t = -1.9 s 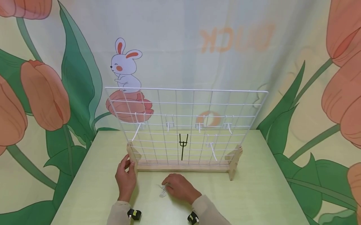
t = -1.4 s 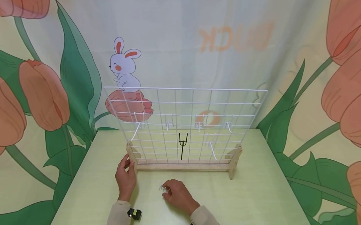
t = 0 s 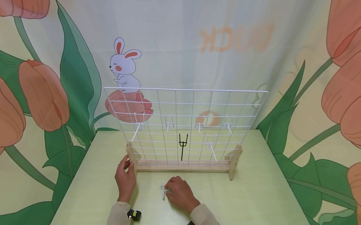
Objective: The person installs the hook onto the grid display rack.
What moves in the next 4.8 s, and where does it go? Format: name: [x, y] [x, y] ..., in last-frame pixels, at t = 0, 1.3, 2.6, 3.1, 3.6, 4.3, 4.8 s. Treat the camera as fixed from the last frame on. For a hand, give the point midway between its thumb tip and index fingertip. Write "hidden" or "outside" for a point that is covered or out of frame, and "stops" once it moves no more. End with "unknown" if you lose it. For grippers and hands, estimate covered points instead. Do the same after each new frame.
small white metal hook: [164, 191] [165, 191] [159, 172] [155, 157] [155, 143] [156, 137] [158, 140]
right hand: [168, 184] [168, 183] [160, 171] [156, 155] [155, 142] [156, 138] [155, 141]

